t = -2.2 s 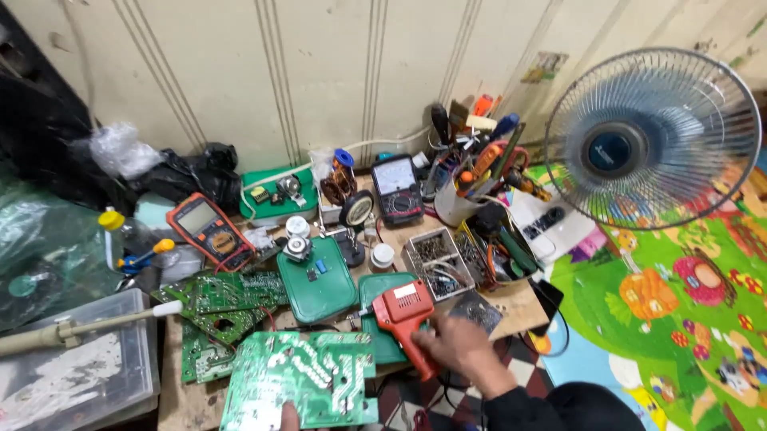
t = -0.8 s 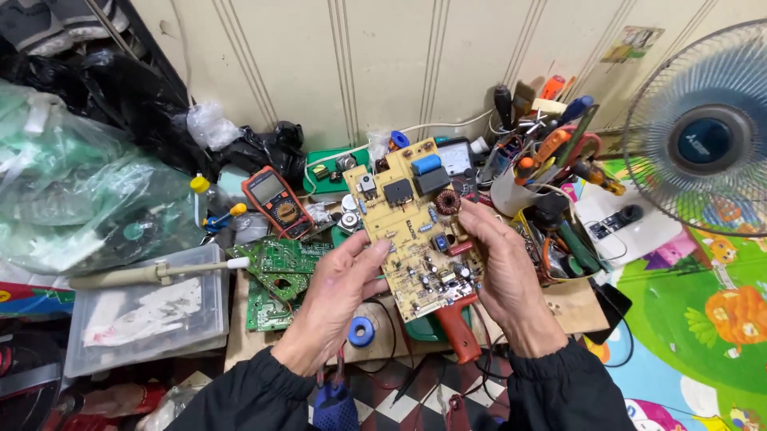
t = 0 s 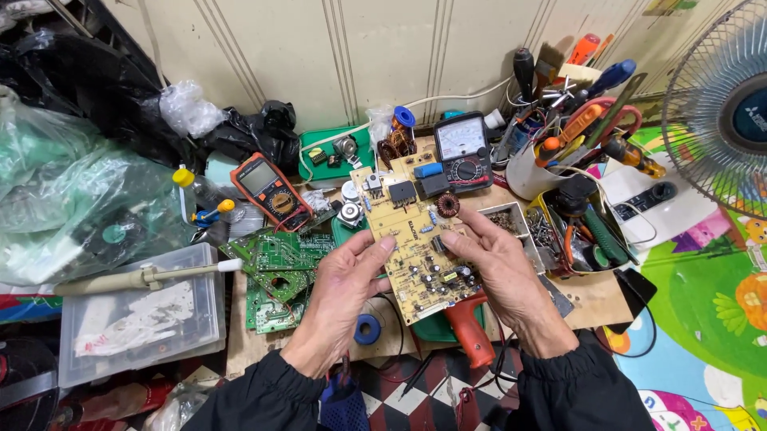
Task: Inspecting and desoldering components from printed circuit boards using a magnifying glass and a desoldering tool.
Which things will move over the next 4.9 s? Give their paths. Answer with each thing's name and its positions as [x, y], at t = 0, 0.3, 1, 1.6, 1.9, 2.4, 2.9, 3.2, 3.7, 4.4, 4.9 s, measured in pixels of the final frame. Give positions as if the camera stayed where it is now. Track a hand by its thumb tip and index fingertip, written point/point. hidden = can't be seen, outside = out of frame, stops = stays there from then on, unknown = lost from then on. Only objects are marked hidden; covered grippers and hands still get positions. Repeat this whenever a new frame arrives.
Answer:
yellow and green circuit board: [417, 236] [418, 240] [415, 238] [415, 238] [417, 239] [413, 241] [414, 241] [414, 241] [409, 242] [426, 235] [434, 226]
left hand: [392, 247]/[402, 238] [390, 244]/[400, 232] [380, 242]/[391, 227] [378, 246]/[391, 224] [379, 252]/[392, 228] [376, 253]/[389, 232] [391, 270]/[389, 235] [390, 271]/[388, 239] [384, 275]/[373, 236] [389, 269]/[390, 237] [402, 280]/[401, 246]
right hand: [448, 239]/[441, 208] [453, 236]/[451, 209] [439, 246]/[446, 211] [441, 250]/[449, 212] [443, 254]/[451, 214] [440, 253]/[450, 218] [443, 250]/[452, 217] [440, 251]/[455, 218] [425, 253]/[448, 218] [456, 238]/[464, 214] [460, 232]/[476, 209]

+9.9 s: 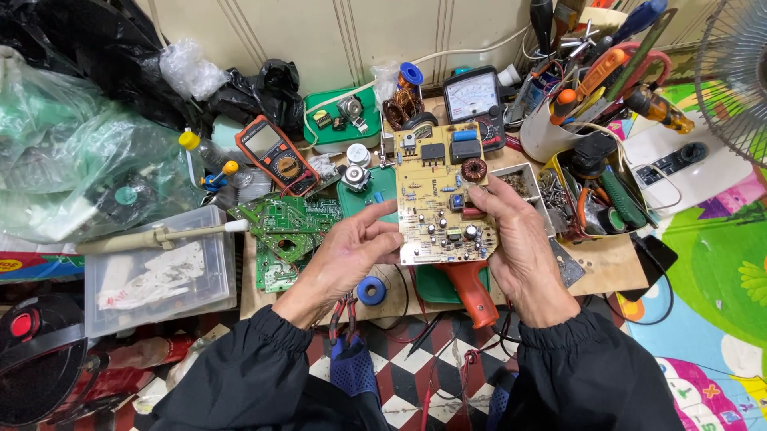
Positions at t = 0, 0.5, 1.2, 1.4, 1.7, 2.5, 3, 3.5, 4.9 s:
yellow and green circuit board: [443, 194] [436, 197] [429, 225] [426, 226] [424, 228] [421, 213] [418, 191] stops
left hand: [399, 240]/[397, 204] [442, 277]/[440, 233] [438, 264]/[447, 234] [432, 258]/[440, 228] [430, 260]/[439, 231] [425, 263]/[439, 239] [405, 273]/[419, 245] [406, 273]/[419, 250] [406, 274]/[414, 261]
right hand: [462, 188]/[474, 166] [465, 196]/[458, 178] [461, 196]/[450, 200] [455, 201]/[443, 208] [450, 203]/[437, 209] [458, 202]/[448, 194] [458, 217]/[444, 181] [457, 218]/[456, 181] [453, 222]/[449, 182]

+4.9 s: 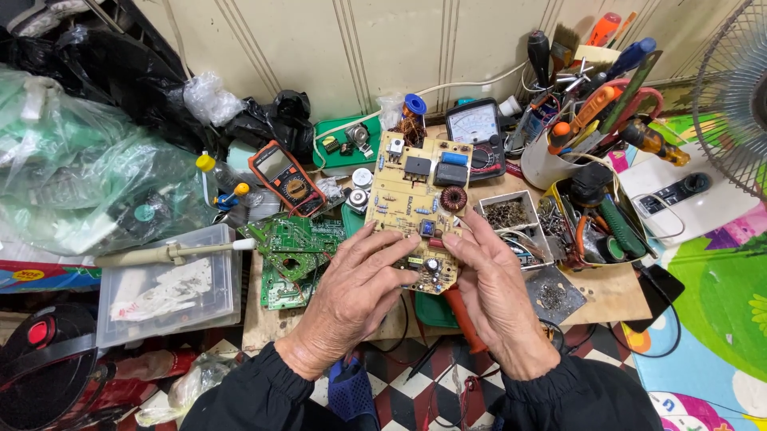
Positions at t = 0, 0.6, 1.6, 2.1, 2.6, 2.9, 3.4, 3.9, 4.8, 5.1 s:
yellow and green circuit board: [419, 212] [434, 198] [411, 287] [363, 340] [404, 330] [404, 332] [354, 390] [345, 401] [353, 384] [356, 397]
black magnifying glass on stand: [417, 160] [417, 160] [417, 160] [417, 160] [424, 142] [428, 109] [532, 110] [425, 256] [435, 281] [431, 282]
left hand: [404, 292]/[411, 279] [388, 279]/[401, 243] [341, 297]/[371, 277] [311, 322]/[350, 309] [372, 343]/[382, 318] [374, 338]/[383, 321] [329, 356]/[344, 319] [326, 372]/[333, 324] [336, 373]/[330, 326] [338, 375]/[338, 328]
right hand: [449, 243]/[447, 205] [458, 240]/[460, 199] [408, 360]/[413, 345] [413, 204]/[430, 180] [408, 178]/[411, 182] [409, 161]/[411, 164] [521, 217]/[511, 204] [455, 327]/[445, 289] [457, 350]/[456, 312] [455, 352]/[454, 315]

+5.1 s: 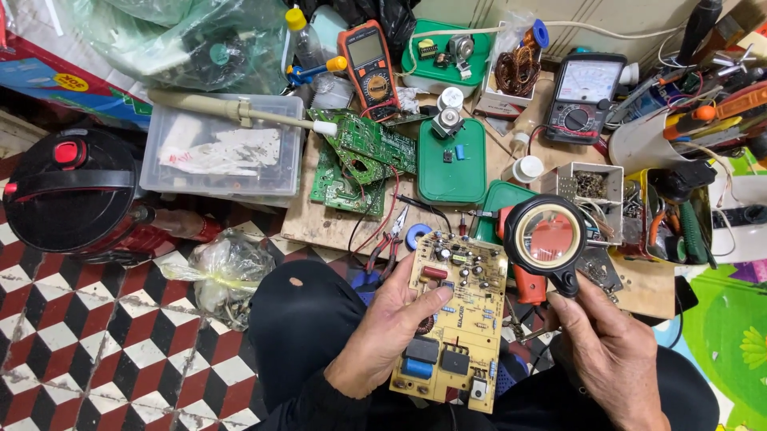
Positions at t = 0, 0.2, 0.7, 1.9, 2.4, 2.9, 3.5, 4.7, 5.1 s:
yellow and green circuit board: [451, 321] [448, 323] [447, 316] [448, 333] [448, 333] [447, 333] [446, 333] [433, 270] [425, 267]
black magnifying glass on stand: [544, 235] [542, 233] [537, 232] [454, 271] [453, 272] [454, 272] [456, 271] [622, 46] [575, 64]
left hand: [446, 296]/[433, 250] [444, 294]/[443, 253] [445, 293]/[429, 247] [441, 297]/[444, 260] [441, 296]/[444, 260] [442, 293]/[445, 258] [442, 298]/[446, 261] [396, 259]/[402, 249] [396, 272]/[398, 261]
right hand: [558, 309]/[564, 275] [556, 308]/[563, 273] [551, 305]/[557, 271] [493, 331]/[493, 290] [494, 332]/[494, 290] [494, 332]/[496, 292] [495, 331]/[498, 292] [605, 85]/[603, 87] [562, 95]/[565, 95]

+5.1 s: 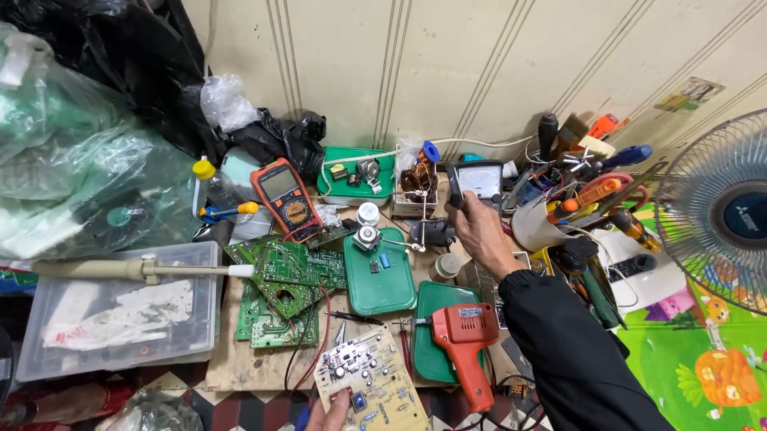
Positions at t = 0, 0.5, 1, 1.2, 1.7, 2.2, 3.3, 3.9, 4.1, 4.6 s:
yellow and green circuit board: [372, 385] [374, 390] [373, 391] [376, 394] [368, 394] [372, 404] [453, 316] [440, 319] stops
orange soldering gun: [465, 339] [465, 339] [465, 339] [465, 339] [465, 339] [467, 332] [690, 325] [563, 310] [534, 297] [507, 276]
black magnifying glass on stand: [454, 187] [435, 181] [443, 194] [440, 187] stops
left hand: [342, 400]/[343, 383] [347, 403]/[351, 390] [342, 402]/[352, 393] [334, 400]/[349, 384] [329, 410]/[344, 394] [331, 422]/[346, 405] [466, 364]/[493, 342] [467, 387]/[452, 395] [388, 363]/[371, 371] [346, 409]/[346, 368]
right hand: [451, 211]/[454, 210] [432, 207]/[435, 208] [438, 227]/[438, 208] [453, 250]/[457, 222] [456, 354]/[483, 330] [457, 366]/[467, 372] [622, 333]/[613, 342] [535, 314]/[529, 321] [508, 298]/[502, 309] [496, 282]/[498, 307]

